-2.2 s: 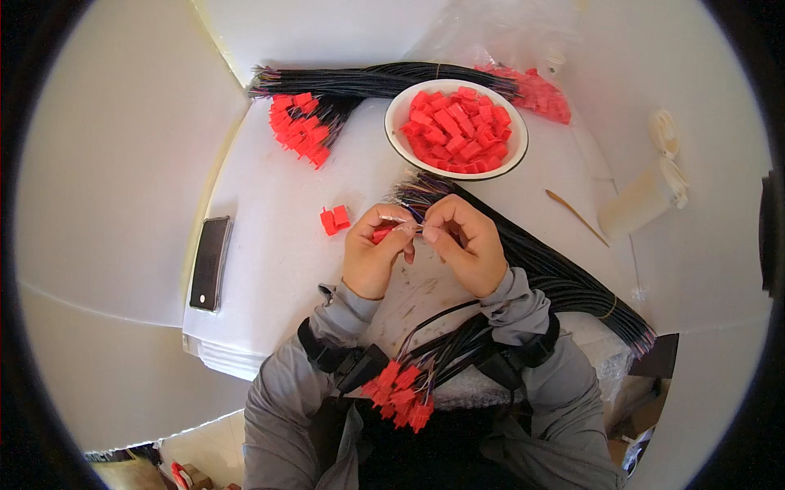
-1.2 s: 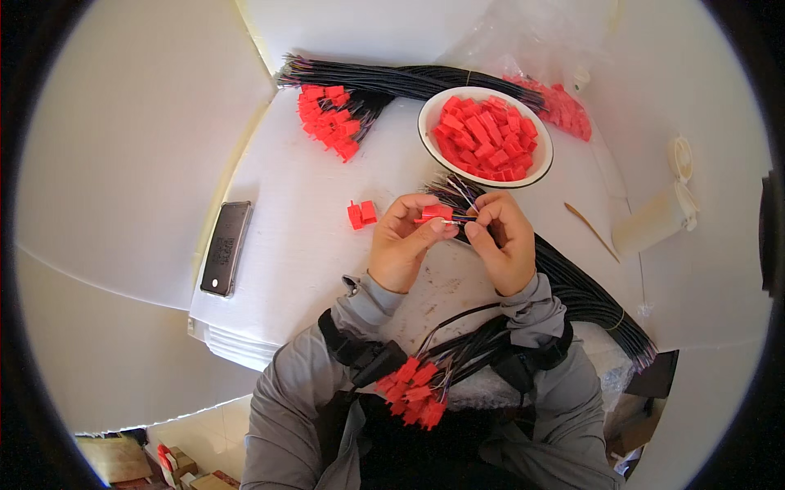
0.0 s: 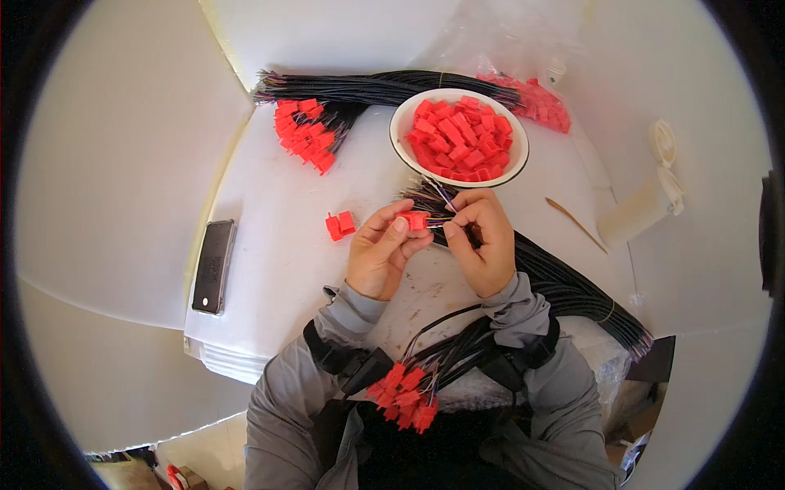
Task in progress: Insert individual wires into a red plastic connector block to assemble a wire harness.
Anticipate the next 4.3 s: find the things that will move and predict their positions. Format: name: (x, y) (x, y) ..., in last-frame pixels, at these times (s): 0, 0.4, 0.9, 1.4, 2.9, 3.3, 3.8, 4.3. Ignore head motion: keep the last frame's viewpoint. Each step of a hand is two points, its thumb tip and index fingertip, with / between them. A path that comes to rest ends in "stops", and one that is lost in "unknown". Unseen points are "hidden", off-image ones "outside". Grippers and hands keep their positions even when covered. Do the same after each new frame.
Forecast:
left hand: (398, 220)/(409, 202) (402, 224)/(407, 206) (402, 226)/(407, 210) (407, 229)/(407, 212) (413, 233)/(413, 210) (417, 236)/(416, 211) (409, 229)/(409, 204) (408, 228)/(409, 202)

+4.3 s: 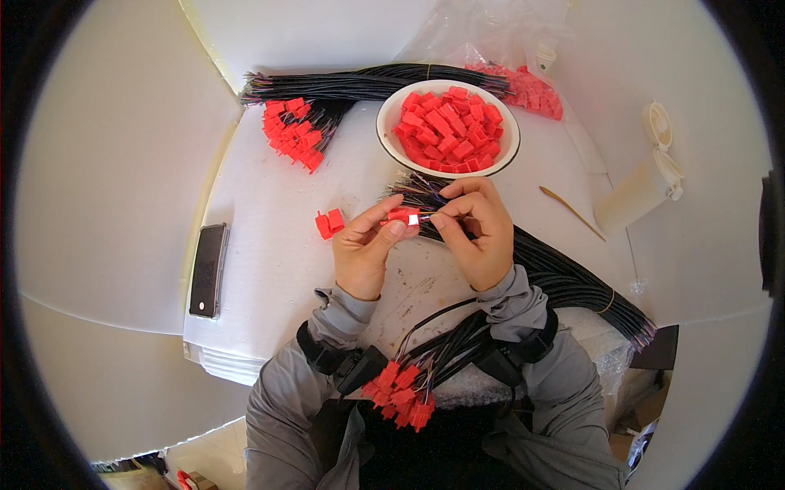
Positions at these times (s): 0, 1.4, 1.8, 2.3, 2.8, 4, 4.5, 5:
red plastic connector block: (404, 217) (401, 217) (402, 217) (406, 220) (397, 216) (403, 219) (406, 222) (379, 214)
left hand: (397, 223)/(397, 197) (391, 218)/(396, 194) (398, 222)/(397, 192) (406, 230)/(404, 196) (400, 226)/(399, 195) (400, 229)/(395, 202) (407, 235)/(399, 207) (369, 212)/(372, 199)
right hand: (441, 222)/(448, 217) (438, 221)/(440, 215) (438, 220)/(441, 216) (436, 221)/(443, 210) (443, 220)/(450, 220) (438, 225)/(443, 220) (434, 228)/(438, 222) (427, 231)/(426, 220)

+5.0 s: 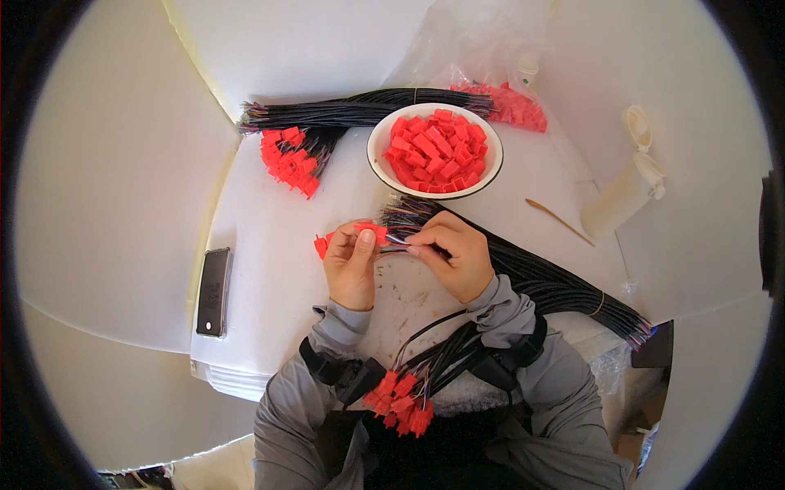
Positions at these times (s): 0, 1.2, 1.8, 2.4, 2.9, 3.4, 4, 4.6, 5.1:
red plastic connector block: (372, 234) (376, 339) stops
black cable with colored wire ends: (438, 249) (441, 318) stops
bundle of black cables: (527, 272) (527, 272) (526, 272) (541, 287) (528, 283) (513, 276) stops
red plastic connector block: hidden hidden hidden hidden hidden hidden hidden (443, 168) (414, 226)
left hand: (363, 233)/(366, 221) (386, 276)/(384, 269) (439, 361)/(417, 319) (458, 372)/(432, 320) (441, 367)/(443, 333) (441, 336)/(429, 301) (410, 234)/(413, 241) (402, 237)/(398, 241) (389, 229)/(402, 221)
right hand: (418, 248)/(416, 238) (428, 265)/(424, 246) (558, 307)/(568, 262) (576, 326)/(586, 284) (543, 328)/(556, 271) (434, 244)/(425, 225) (456, 172)/(462, 161) (443, 175)/(443, 169) (428, 218)/(422, 199)

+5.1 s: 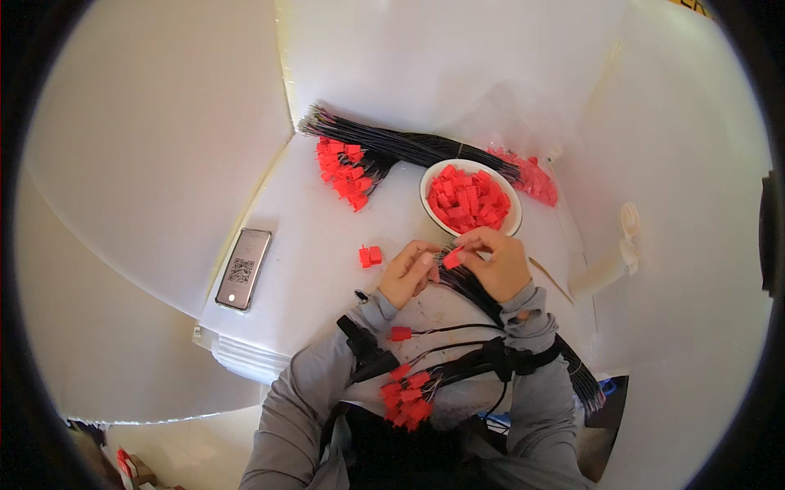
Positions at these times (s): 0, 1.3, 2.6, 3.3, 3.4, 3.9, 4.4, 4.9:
red plastic connector block: (453, 258) (393, 272) (412, 279) stops
black cable with colored wire ends: hidden (467, 288) (471, 302) stops
left hand: (431, 256)/(439, 252) (382, 250)/(394, 258) (435, 275)/(435, 276) stops
right hand: (465, 254)/(464, 239) (464, 293)/(468, 285) (496, 329)/(501, 316) outside outside outside outside outside

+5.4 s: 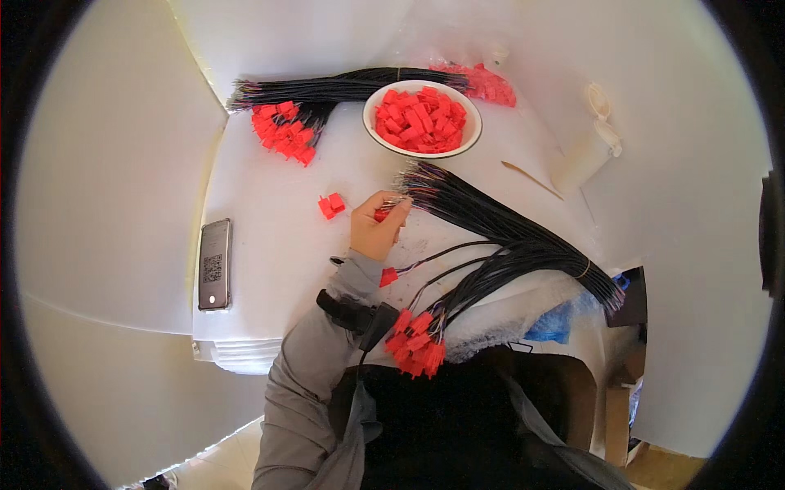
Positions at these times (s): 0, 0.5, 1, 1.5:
right hand: (556, 401)/(558, 402) (565, 363)/(569, 366) (531, 239)/(528, 233) (434, 196)/(432, 187)

